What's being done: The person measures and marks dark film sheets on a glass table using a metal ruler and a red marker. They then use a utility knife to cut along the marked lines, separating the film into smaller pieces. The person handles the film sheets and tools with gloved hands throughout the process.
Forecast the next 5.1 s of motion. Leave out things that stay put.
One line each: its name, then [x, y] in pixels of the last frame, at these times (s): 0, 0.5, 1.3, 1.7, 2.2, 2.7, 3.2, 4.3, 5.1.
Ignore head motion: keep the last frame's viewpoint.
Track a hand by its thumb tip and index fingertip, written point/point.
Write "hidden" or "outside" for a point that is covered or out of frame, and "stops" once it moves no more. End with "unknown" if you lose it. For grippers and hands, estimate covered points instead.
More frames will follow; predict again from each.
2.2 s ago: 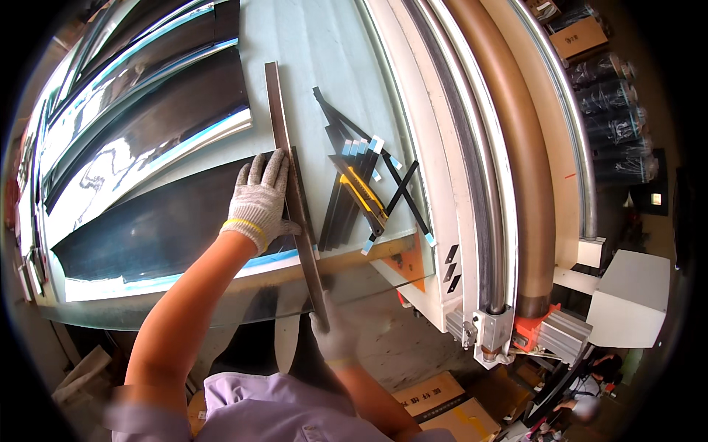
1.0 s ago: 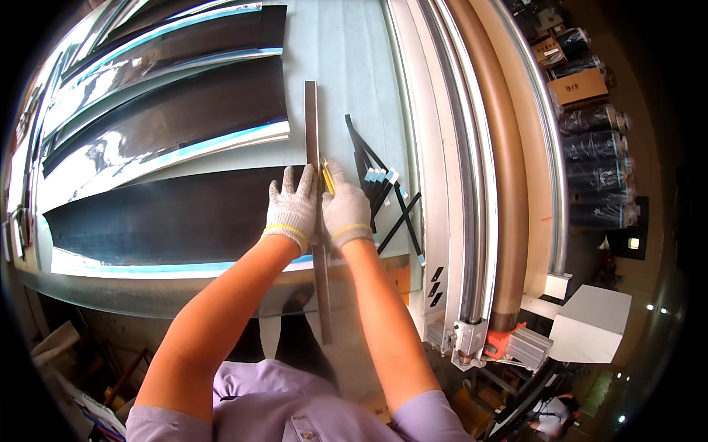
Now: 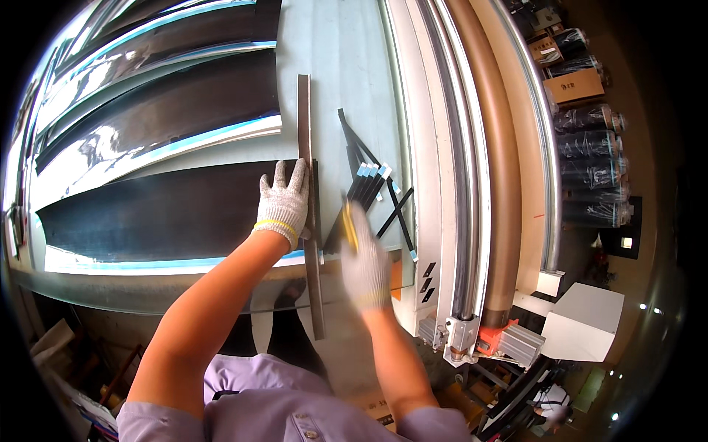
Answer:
long metal ruler: [309, 206] [315, 208] [316, 207] [314, 207] [313, 208] [307, 206] [312, 209] [314, 209] [331, 166]
yellow utility knife: [350, 227] [327, 225] [334, 161] [326, 235] [333, 301] [320, 190] [324, 275] [378, 212] [378, 227]
dark film sheet with blue edge: [171, 217] [171, 217] [171, 217] [171, 217] [171, 217] [171, 217] [171, 217] [171, 217] [147, 265]
bunch of narrow dark film strips: [316, 201] [316, 201] [316, 201] [316, 201] [316, 201] [316, 201] [316, 201] [345, 203] [358, 200]
left hand: [304, 236]/[307, 170] [307, 233]/[313, 169] [310, 236]/[315, 171] [307, 231]/[312, 170] [309, 239]/[310, 171] [302, 227]/[309, 170] [306, 235]/[310, 169] [310, 237]/[313, 167] [240, 261]/[228, 215]
right hand: [343, 241]/[352, 206] [325, 241]/[334, 205] [334, 181]/[340, 152] [326, 249]/[332, 216] [336, 317]/[337, 284] [322, 208]/[328, 175] [324, 292]/[335, 254] [349, 225]/[357, 217] [309, 310]/[312, 314]

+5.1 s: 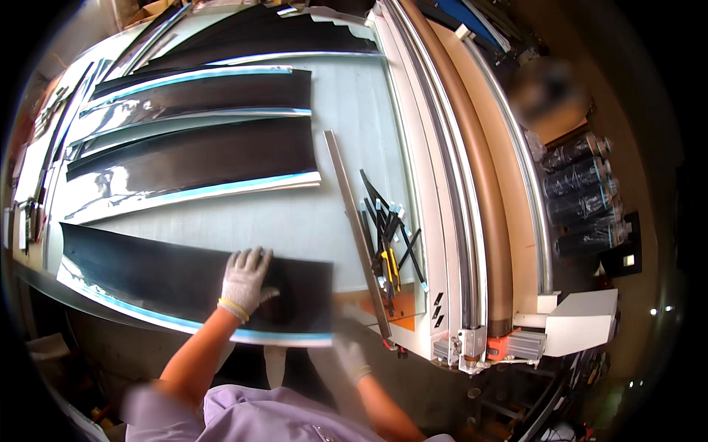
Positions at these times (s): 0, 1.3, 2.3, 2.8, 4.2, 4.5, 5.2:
long metal ruler: [358, 232] [358, 232] [358, 229] [356, 233] [325, 239] stops
dark film sheet with blue edge: [188, 287] [163, 104] [204, 89] stops
dark film sheet with blue edge: [186, 164] [176, 172] [200, 227] [220, 257] [220, 250] [227, 245] [227, 245]
left hand: [274, 293]/[268, 252] [114, 144]/[108, 141] [182, 258]/[185, 253] [271, 276]/[276, 244] [329, 234]/[333, 209] stops
right hand: [335, 337]/[336, 342] [288, 183]/[294, 164] [368, 275]/[370, 272] [370, 325]/[396, 311] [326, 339]/[345, 318] stops

